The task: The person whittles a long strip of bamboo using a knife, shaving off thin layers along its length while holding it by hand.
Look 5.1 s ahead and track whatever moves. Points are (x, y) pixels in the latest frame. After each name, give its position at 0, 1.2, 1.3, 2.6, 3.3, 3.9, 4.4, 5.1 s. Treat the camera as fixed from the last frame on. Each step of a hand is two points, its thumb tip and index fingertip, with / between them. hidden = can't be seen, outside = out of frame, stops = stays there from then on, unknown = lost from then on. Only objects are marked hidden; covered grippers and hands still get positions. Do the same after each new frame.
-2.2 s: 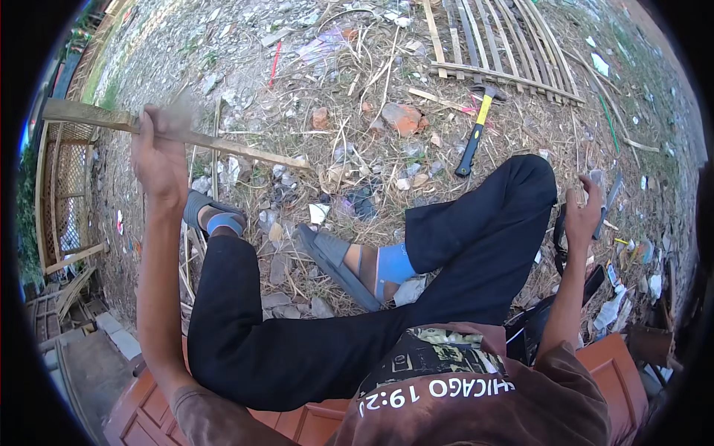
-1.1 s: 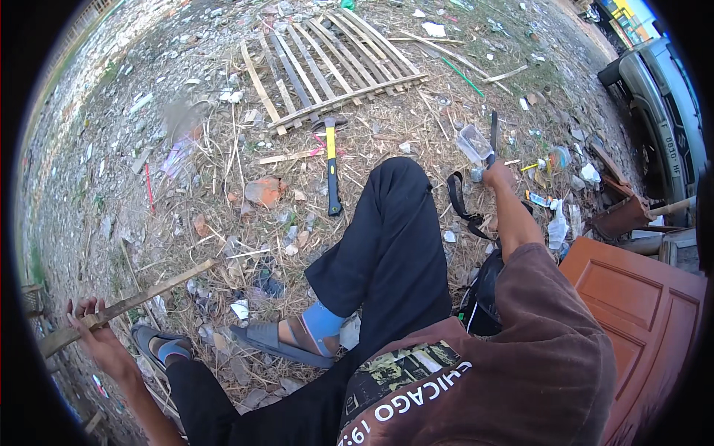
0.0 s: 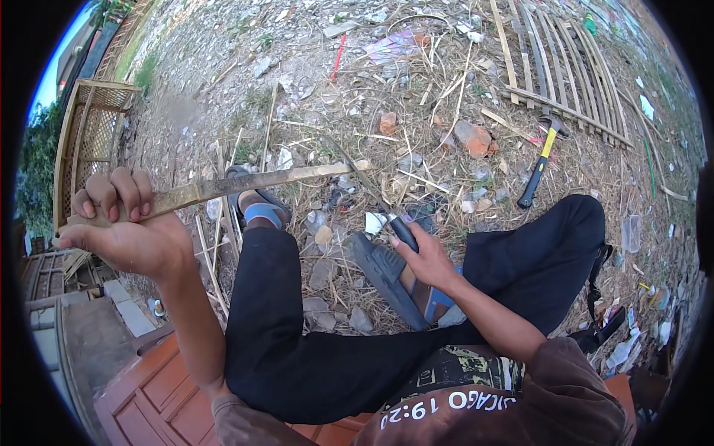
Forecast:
long bamboo strip: (229, 186) (417, 51) (438, 47) (480, 111) (462, 115) (484, 119) (482, 112) (485, 119)
long knife with black handle: (374, 195) (482, 168) (488, 167) (484, 149) (458, 138) (486, 140) (480, 141) (483, 146)
right hand: (394, 243)/(401, 234) (468, 212)/(475, 209) (474, 208)/(480, 206) (475, 190)/(486, 187) (471, 200)/(473, 192) (483, 179)/(490, 191) (480, 180)/(477, 194) (477, 182)/(476, 191)

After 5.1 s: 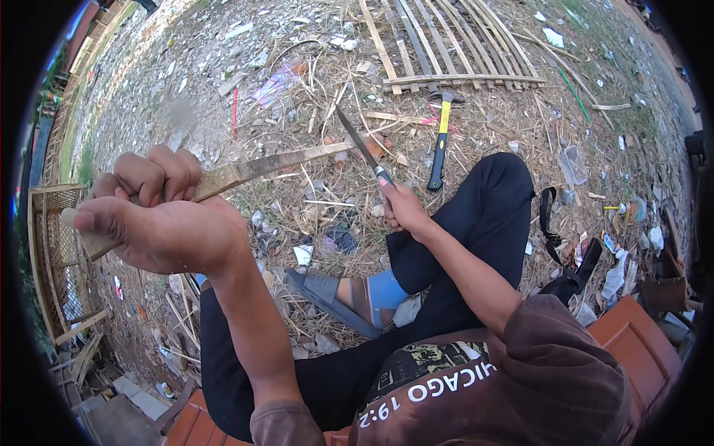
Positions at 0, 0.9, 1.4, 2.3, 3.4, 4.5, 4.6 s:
long bamboo strip: (245, 172) (245, 158) (243, 156) (251, 139) (234, 162) (269, 129) (268, 127)
long knife with black handle: (365, 152) (356, 136) (367, 155) (366, 144) (369, 162) (370, 154) (370, 152)
left hand: (65, 220)/(145, 216) (60, 182)/(137, 186) (65, 166)/(137, 175) (68, 127)/(137, 155) (68, 177)/(148, 187) (79, 93)/(151, 137) (78, 92)/(150, 137)
right hand: (378, 185)/(385, 191) (380, 170)/(381, 187) (385, 191)/(395, 194) (384, 173)/(387, 192) (393, 195)/(403, 192) (389, 184)/(399, 180) (388, 182)/(398, 179)

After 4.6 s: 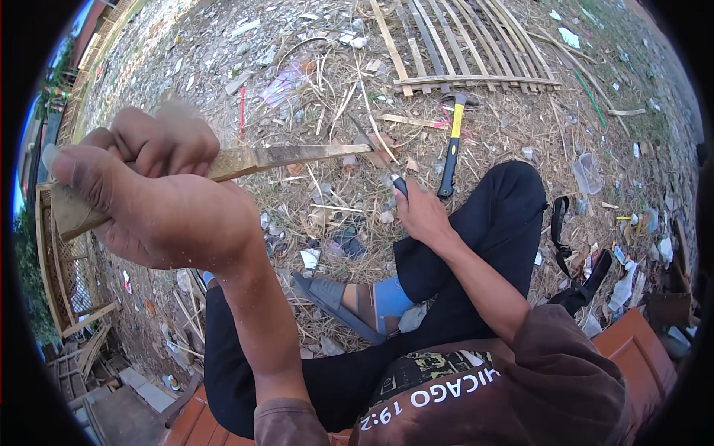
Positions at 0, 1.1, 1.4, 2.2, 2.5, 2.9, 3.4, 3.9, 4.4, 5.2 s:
long bamboo strip: (257, 158) (275, 175) (271, 172) (291, 169) (291, 177) (276, 172) (277, 124) (318, 138) (281, 120) (255, 115)
long knife with black handle: (379, 156) (390, 159) (356, 119) (350, 98) (383, 156) (371, 154) (340, 95) (379, 148) (376, 155) (377, 154)
left hand: (53, 149)/(136, 174) (56, 191)/(149, 203) (51, 179)/(146, 193) (57, 171)/(165, 181) (62, 197)/(170, 203) (35, 174)/(148, 187) unknown
right hand: (397, 187)/(408, 184) (400, 182)/(407, 187) (393, 179)/(401, 180) (386, 168)/(390, 159) (397, 191)/(408, 192) (388, 184)/(393, 198) (383, 162)/(389, 151) (396, 181)/(404, 184) (392, 187)/(403, 181) (392, 189)/(403, 185)

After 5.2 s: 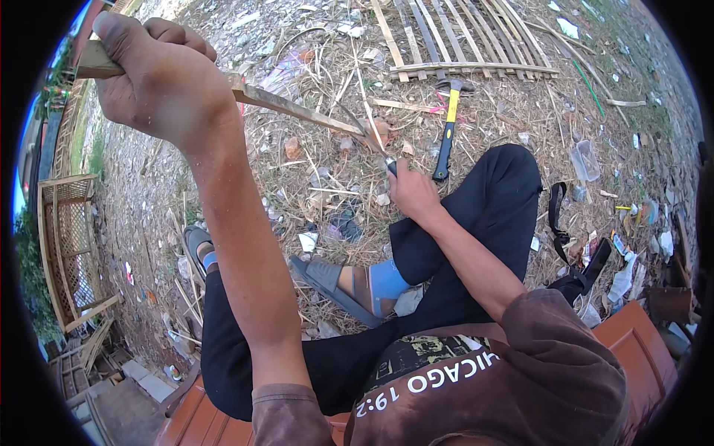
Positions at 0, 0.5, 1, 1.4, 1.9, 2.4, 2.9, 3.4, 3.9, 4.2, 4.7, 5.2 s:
long bamboo strip: (248, 95) (253, 106) (244, 112) (238, 131) (241, 127) (239, 105) (240, 103) (249, 92) (248, 92) (245, 98) (236, 101) (239, 95)
long knife with black handle: (371, 142) (356, 112) (375, 143) (370, 150) (363, 143) (374, 148) (350, 139) (373, 149) (350, 112) (373, 148) (372, 154) (371, 155)
left hand: (114, 29)/(148, 57) (111, 28)/(145, 63) (95, 71)/(129, 92) (87, 115)/(122, 128) (91, 101)/(128, 116) (101, 61)/(132, 68) (112, 46)/(154, 48) (124, 25)/(151, 33) (130, 19)/(144, 29) (117, 39)/(142, 52) (117, 47)/(137, 51) (116, 38)/(129, 48)
right hand: (387, 175)/(398, 171) (377, 150)/(385, 151) (387, 173)/(398, 174) (383, 177)/(393, 172) (379, 170)/(389, 166) (382, 169)/(392, 169) (375, 172)/(384, 169) (385, 174)/(395, 176) (378, 156)/(383, 158) (385, 169)/(395, 176) (387, 179)/(397, 183) (383, 181)/(391, 185)

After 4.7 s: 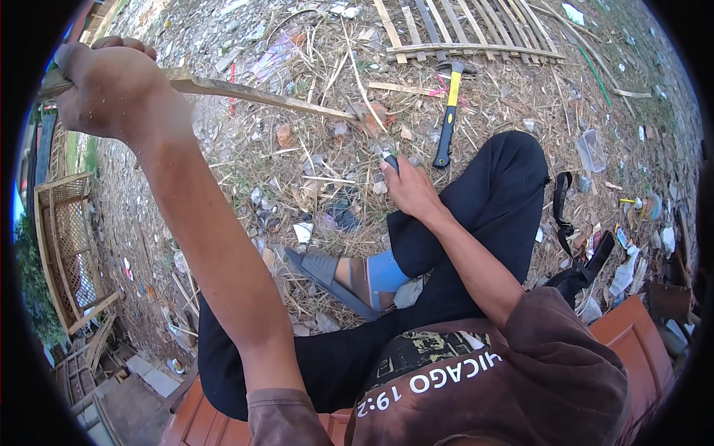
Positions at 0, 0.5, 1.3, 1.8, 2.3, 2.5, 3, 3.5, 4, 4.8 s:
long bamboo strip: (214, 87) (218, 80) (219, 110) (213, 100) (209, 99) (210, 96) (209, 87) (218, 80) (220, 81) (220, 89)
long knife with black handle: (370, 137) (370, 138) (371, 146) (371, 147) (365, 147) (372, 146) (376, 144) (380, 145) (332, 126) (380, 144)
right hand: (387, 164)/(398, 168) (383, 167)/(391, 170) (383, 175)/(391, 176) (384, 177)/(392, 177) (381, 179)/(389, 179) (381, 175)/(389, 177) (383, 173)/(391, 176) (383, 170)/(390, 172) (368, 174)/(376, 175) (380, 172)/(387, 175)

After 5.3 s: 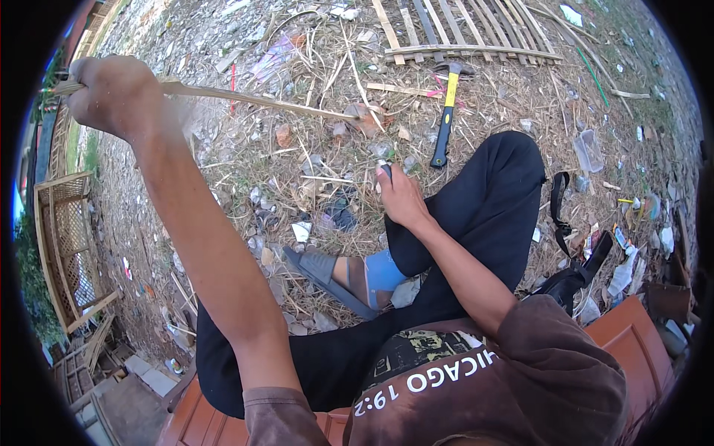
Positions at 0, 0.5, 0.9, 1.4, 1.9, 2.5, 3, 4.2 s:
long bamboo strip: (214, 93) (210, 113) (205, 139) (203, 157) (213, 174) (223, 166) (220, 175) (221, 175)
long knife with black handle: (373, 149) (325, 155) (336, 155) (298, 146) (264, 150) (329, 149) (257, 194) (374, 148)
left hand: (83, 72)/(106, 65) (73, 98)/(98, 96) (62, 155)/(100, 171) (58, 221)/(105, 211) (67, 270)/(123, 257) (63, 270)/(119, 255) (72, 280)/(121, 266) (66, 289)/(124, 272)
right hand: (378, 171)/(385, 176) (364, 179)/(373, 184) (360, 179)/(370, 183) (333, 186)/(351, 187) (320, 197)/(339, 189) (352, 177)/(371, 180) (332, 236)/(351, 218) (392, 165)/(407, 172)

